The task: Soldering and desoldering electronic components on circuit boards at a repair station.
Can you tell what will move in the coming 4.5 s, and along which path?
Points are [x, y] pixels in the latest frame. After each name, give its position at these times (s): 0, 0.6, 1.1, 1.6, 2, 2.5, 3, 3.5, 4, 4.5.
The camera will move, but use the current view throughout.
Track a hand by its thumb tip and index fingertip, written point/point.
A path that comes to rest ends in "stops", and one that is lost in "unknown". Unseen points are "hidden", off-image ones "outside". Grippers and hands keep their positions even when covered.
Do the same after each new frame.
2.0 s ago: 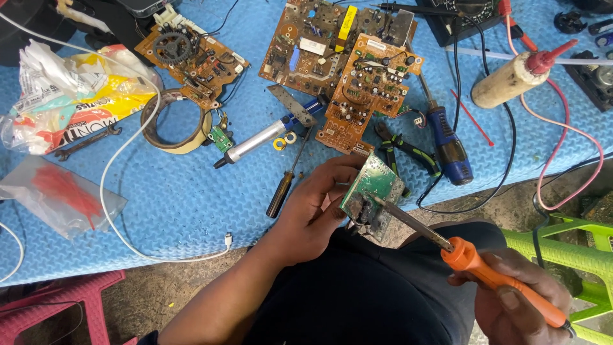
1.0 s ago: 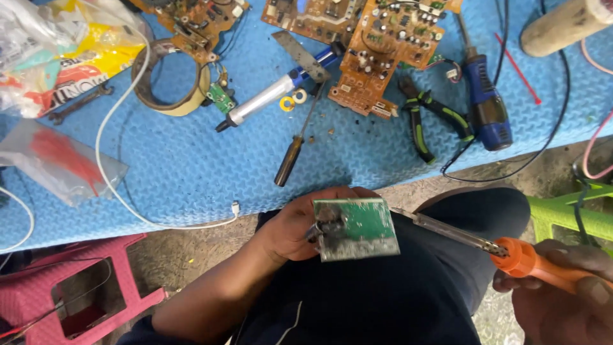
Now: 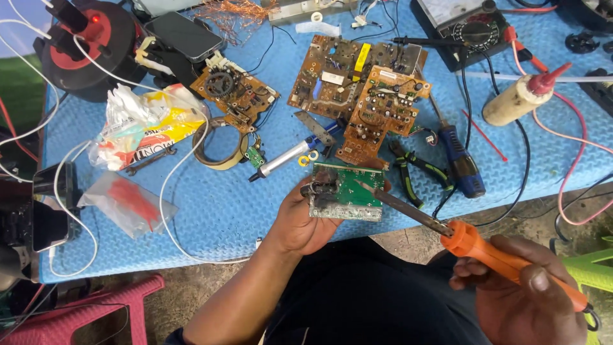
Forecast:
small green circuit board with metal heatsink: [346, 193] [353, 200] [353, 198] [355, 199] [358, 199] [358, 193] [359, 195] [360, 194] [364, 196] [367, 198]
orange-handled soldering iron: [467, 241] [461, 246] [454, 246] [453, 251] [449, 251] [442, 252] [443, 253] [447, 253] [447, 253] [453, 258]
left hand: [334, 191]/[367, 164] [341, 199]/[363, 176] [341, 197]/[364, 174] [338, 205]/[361, 176] [338, 203]/[375, 177] [357, 199]/[362, 166] [352, 194]/[365, 167] [344, 210]/[363, 168] [352, 206]/[364, 168] [345, 197]/[364, 182]
right hand: [531, 270]/[500, 240] [522, 274]/[490, 245] [506, 274]/[481, 246] [501, 282]/[482, 249] [497, 281]/[478, 251] [488, 282]/[466, 254] [487, 285]/[469, 257] [491, 283]/[471, 255] [496, 283]/[468, 253] [509, 294]/[481, 262]

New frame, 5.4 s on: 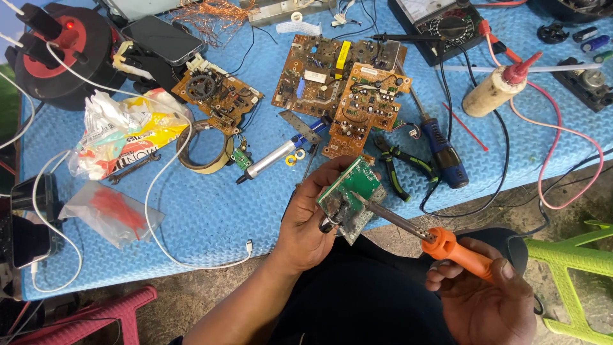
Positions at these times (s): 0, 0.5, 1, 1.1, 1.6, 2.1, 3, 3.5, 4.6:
small green circuit board with metal heatsink: [351, 198] [351, 197] [351, 194] [351, 194] [351, 192] [349, 190] [347, 191] [348, 193] [403, 211]
orange-handled soldering iron: [443, 245] [441, 246] [441, 248] [441, 251] [440, 253] [438, 254] [437, 252] [439, 252] [495, 186]
left hand: [342, 199]/[347, 182] [342, 195]/[348, 183] [339, 195]/[346, 188] [341, 195]/[348, 182] [335, 197]/[345, 185] [328, 197]/[337, 184] [327, 204]/[331, 184] [327, 205]/[335, 187] [391, 221]/[398, 205]
right hand: [503, 264]/[463, 244] [502, 263]/[460, 243] [501, 269]/[462, 246] [501, 271]/[462, 247] [501, 276]/[462, 251] [496, 277]/[460, 250] [491, 273]/[456, 249] [492, 275]/[459, 250] [490, 286]/[516, 223]

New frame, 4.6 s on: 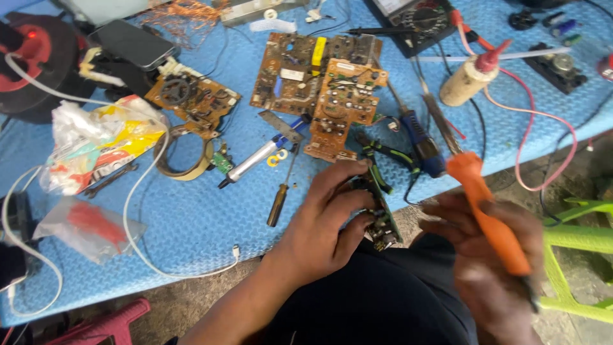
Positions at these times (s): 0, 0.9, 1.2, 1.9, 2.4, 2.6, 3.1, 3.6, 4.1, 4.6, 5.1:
small green circuit board with metal heatsink: [381, 206] [414, 211] [414, 210] [417, 217] [425, 211] [437, 212] [427, 215] [432, 221] [425, 224] [419, 219] [375, 191]
orange-handled soldering iron: [467, 174] [414, 165] [426, 162] [433, 160] [458, 150] [473, 148] [467, 151] [467, 153] [461, 154] [457, 154] [490, 158]
left hand: [370, 217]/[376, 200] [409, 224]/[417, 211] [412, 233]/[420, 221] [410, 240]/[417, 219] [402, 249]/[403, 224] [413, 255]/[382, 181] [412, 246]/[394, 197] [406, 248]/[408, 228] [406, 253]/[395, 232] [404, 248]/[390, 230] [381, 235]/[365, 206]
right hand: [469, 274]/[490, 209] [440, 223]/[441, 190] [440, 220]/[446, 196] [435, 221]/[451, 195] [447, 240]/[478, 192] [452, 249]/[493, 195] [433, 260]/[484, 201] [430, 258]/[483, 204] [425, 260]/[477, 203] [420, 258]/[475, 203] [479, 243]/[511, 207]

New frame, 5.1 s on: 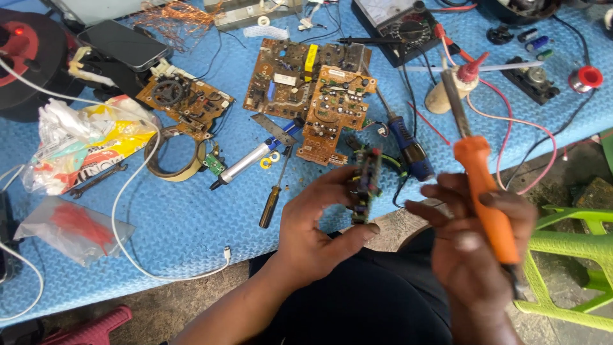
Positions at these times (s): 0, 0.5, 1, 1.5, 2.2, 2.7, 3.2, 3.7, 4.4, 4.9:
small green circuit board with metal heatsink: [366, 187] [336, 171] [334, 168] [332, 166] [331, 167] [331, 168] [331, 169] [331, 170] stops
orange-handled soldering iron: [473, 156] [498, 230] [443, 236] [428, 236] [420, 233] [424, 230] [425, 230] [427, 227] [429, 220] [429, 218]
left hand: [372, 229]/[357, 201] [320, 197]/[332, 166] [322, 190]/[328, 158] [325, 192]/[326, 159] [331, 196]/[325, 165] [335, 197]/[329, 161] [336, 198]/[326, 161] [339, 200]/[329, 165] [342, 203]/[330, 161] [341, 202]/[332, 158]
right hand: [463, 237]/[492, 202] [559, 268]/[529, 229] [489, 269]/[472, 240] [469, 268]/[453, 235] [462, 263]/[439, 230] [462, 254]/[441, 225] [463, 251]/[441, 225] [466, 245]/[442, 222] [466, 220]/[442, 217] [468, 217]/[441, 215]

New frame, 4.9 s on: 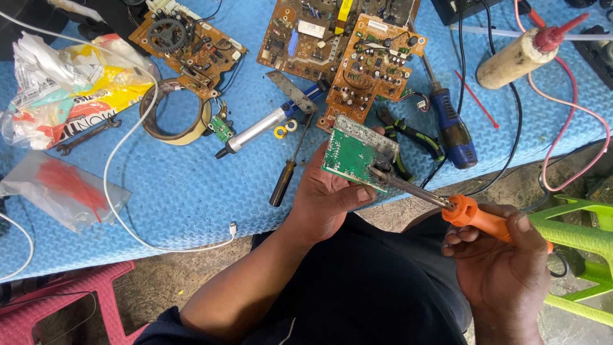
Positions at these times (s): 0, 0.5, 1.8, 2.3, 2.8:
left hand: [371, 189]/[364, 134] [370, 188]/[359, 131] [371, 185]/[359, 134] [367, 189]/[352, 141] [368, 186]/[355, 139]

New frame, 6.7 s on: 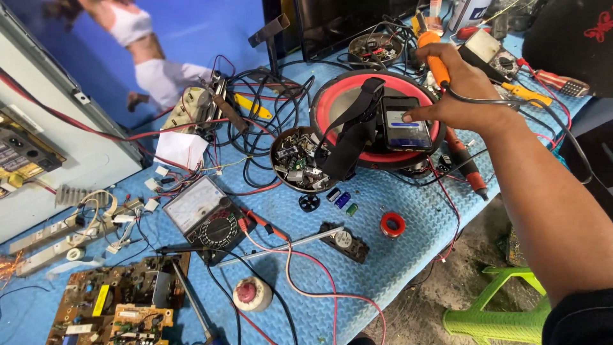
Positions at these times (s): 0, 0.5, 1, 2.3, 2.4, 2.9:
orange-handled soldering iron: [430, 46] [480, 20] hidden outside stops
right hand: [406, 115]/[419, 58] [448, 69]/[472, 28] outside/[603, 257] outside outside outside

